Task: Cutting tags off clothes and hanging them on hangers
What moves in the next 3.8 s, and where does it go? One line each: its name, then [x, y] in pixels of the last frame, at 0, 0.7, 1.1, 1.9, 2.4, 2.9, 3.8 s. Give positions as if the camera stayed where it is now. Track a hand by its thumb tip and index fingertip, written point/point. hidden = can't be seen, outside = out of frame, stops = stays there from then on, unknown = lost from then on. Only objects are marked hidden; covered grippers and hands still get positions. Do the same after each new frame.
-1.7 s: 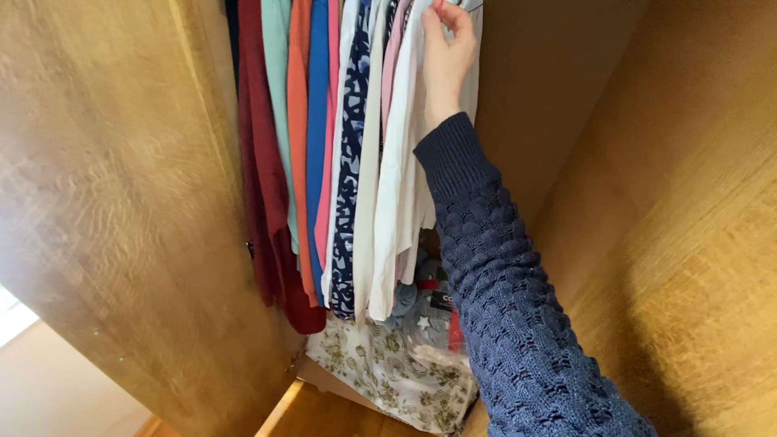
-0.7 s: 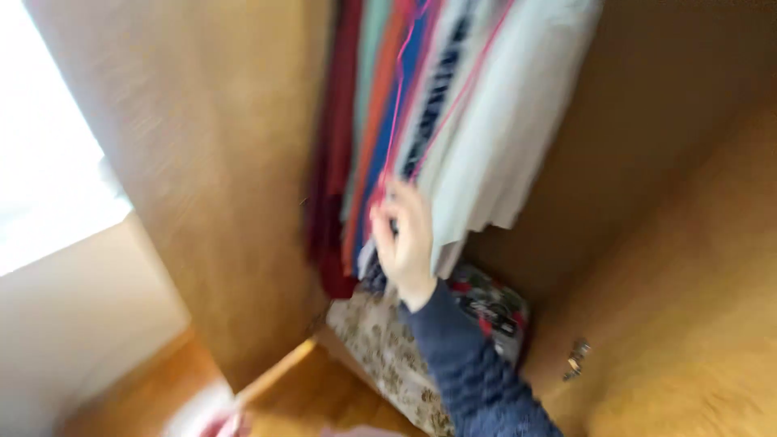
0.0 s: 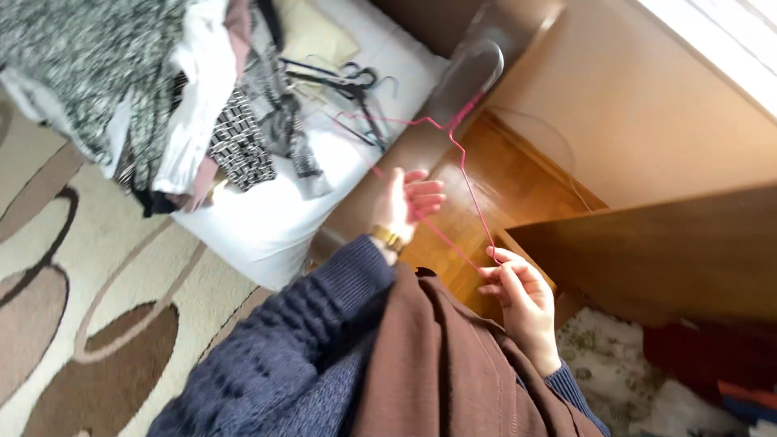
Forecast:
empty pink wire hanger: [427, 168] [338, 198] [369, 190] [375, 9] [361, 96] stops
left hand: [396, 169]/[422, 175] [264, 188]/[264, 169] [335, 193]/[332, 179] [369, 59]/[375, 46] [346, 106]/[355, 112] [358, 122]/[361, 126] [446, 163]/[447, 162]
right hand: [506, 270]/[496, 273] [439, 255]/[438, 260] [463, 256]/[459, 260] [486, 183]/[487, 183] [483, 190]/[484, 195] [483, 199]/[485, 198] [565, 256]/[562, 250]

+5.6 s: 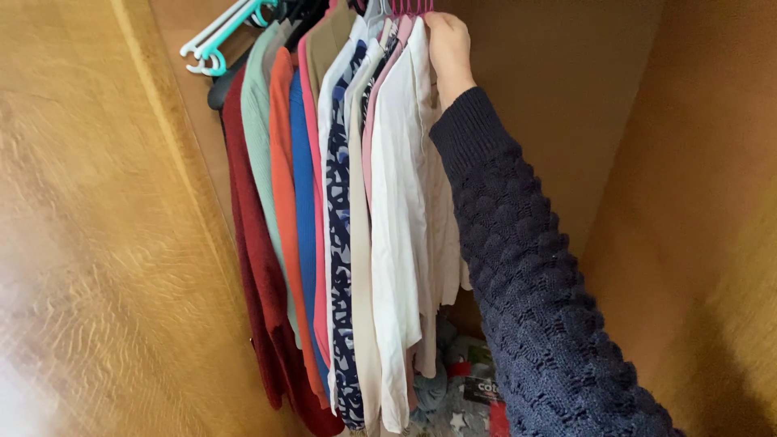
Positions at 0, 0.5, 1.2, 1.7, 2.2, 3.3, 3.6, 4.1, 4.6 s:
white shirt on a pink hanger: [442, 206] [434, 186] [300, 376] outside outside hidden hidden hidden hidden
right hand: [431, 17]/[425, 24] [435, 7]/outside [329, 279]/[285, 239] outside outside unknown

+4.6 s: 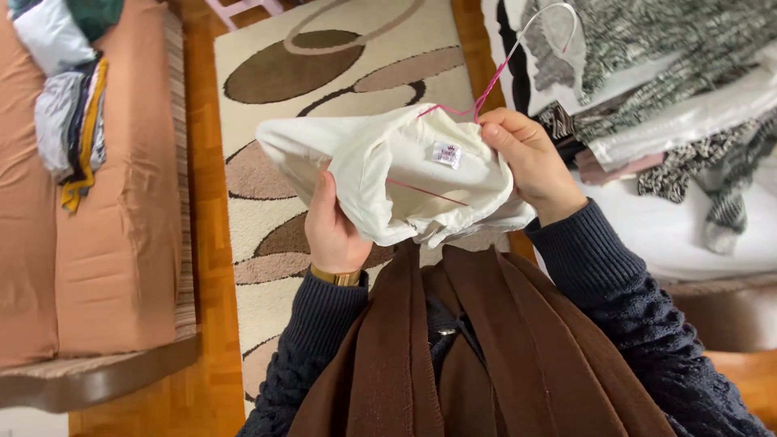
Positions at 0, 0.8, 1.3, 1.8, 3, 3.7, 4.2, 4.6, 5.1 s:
white shirt on a pink hanger: [395, 176] [429, 207] [430, 221] [433, 219] [448, 235] [496, 257] [492, 243] [475, 245] [469, 244]
left hand: [321, 174]/[342, 150] [382, 185]/[344, 171] [359, 181]/[358, 208] [354, 198]/[359, 211] [384, 213]/[389, 236] [470, 269]/[448, 245] [444, 238]/[444, 242] [411, 222]/[415, 229] [382, 220]/[389, 226]
right hand: [489, 126]/[479, 129] [463, 140]/[446, 149] [457, 168]/[455, 165] [473, 132]/[468, 155] [483, 147]/[480, 170] [493, 223]/[494, 241] [495, 187]/[501, 185] [485, 201]/[483, 200] [549, 201]/[546, 201]

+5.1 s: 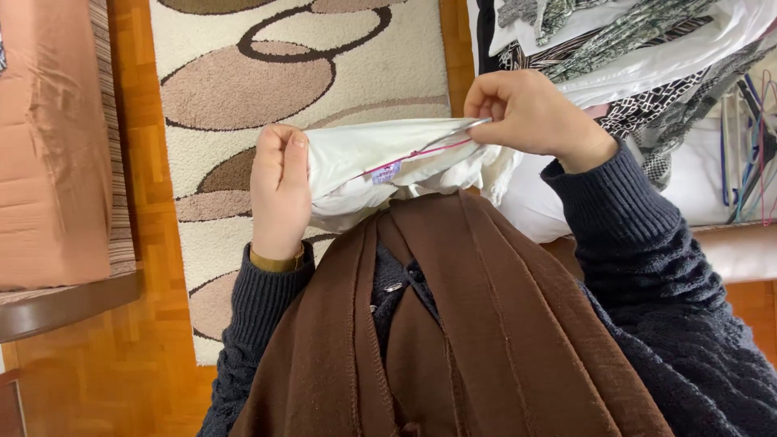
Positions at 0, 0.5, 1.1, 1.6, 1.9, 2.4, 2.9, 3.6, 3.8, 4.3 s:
white shirt on a pink hanger: [388, 170] [397, 159] [407, 139] [388, 123] [384, 94] [360, 57] [346, 94] [411, 95] [424, 76] [399, 36]
left hand: [293, 136]/[303, 145] [332, 148]/[325, 158] [296, 106]/[292, 125] [268, 85]/[268, 106] [246, 52]/[244, 49] [225, 31]/[216, 25] [282, 73]/[280, 69] [362, 91]/[360, 79] [326, 75]/[322, 68] [240, 47]/[248, 18]
right hand: [475, 131]/[471, 129] [470, 96]/[489, 96] [494, 76]/[490, 54] [471, 63]/[475, 24] [444, 30]/outside outside outside outside/[462, 3] outside outside

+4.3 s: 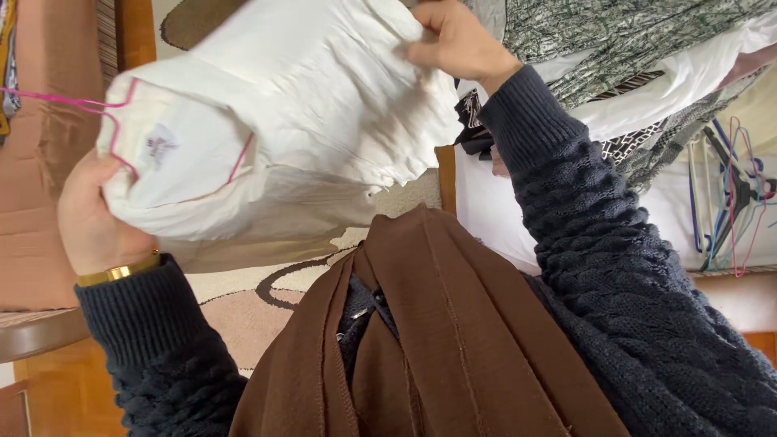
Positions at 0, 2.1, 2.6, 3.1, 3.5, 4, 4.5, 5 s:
white shirt on a pink hanger: [291, 134] [192, 91] [101, 135] [93, 141] [86, 144] [63, 131] [36, 118] [91, 138]
right hand: [397, 51]/[406, 49] [566, 38]/outside [581, 9]/outside [533, 32]/[547, 9] [544, 38]/[546, 13] [476, 61]/[500, 29] [69, 230]/[13, 148] [76, 235]/[22, 183]

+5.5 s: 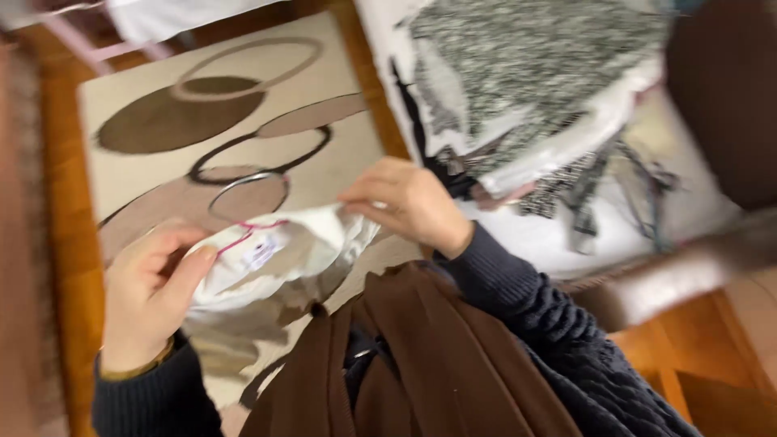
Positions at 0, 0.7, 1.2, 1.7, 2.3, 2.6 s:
white shirt on a pink hanger: [285, 261] [362, 106] outside outside [537, 35] [525, 51]
left hand: [208, 251]/[212, 251] [265, 56]/[270, 53] [375, 44]/[375, 45] outside/[485, 3] [480, 4]/[481, 9] [480, 13]/[479, 18]
right hand: [348, 212]/[341, 197] [409, 110]/[406, 109] outside outside [686, 4]/[682, 8] [675, 32]/[671, 34]

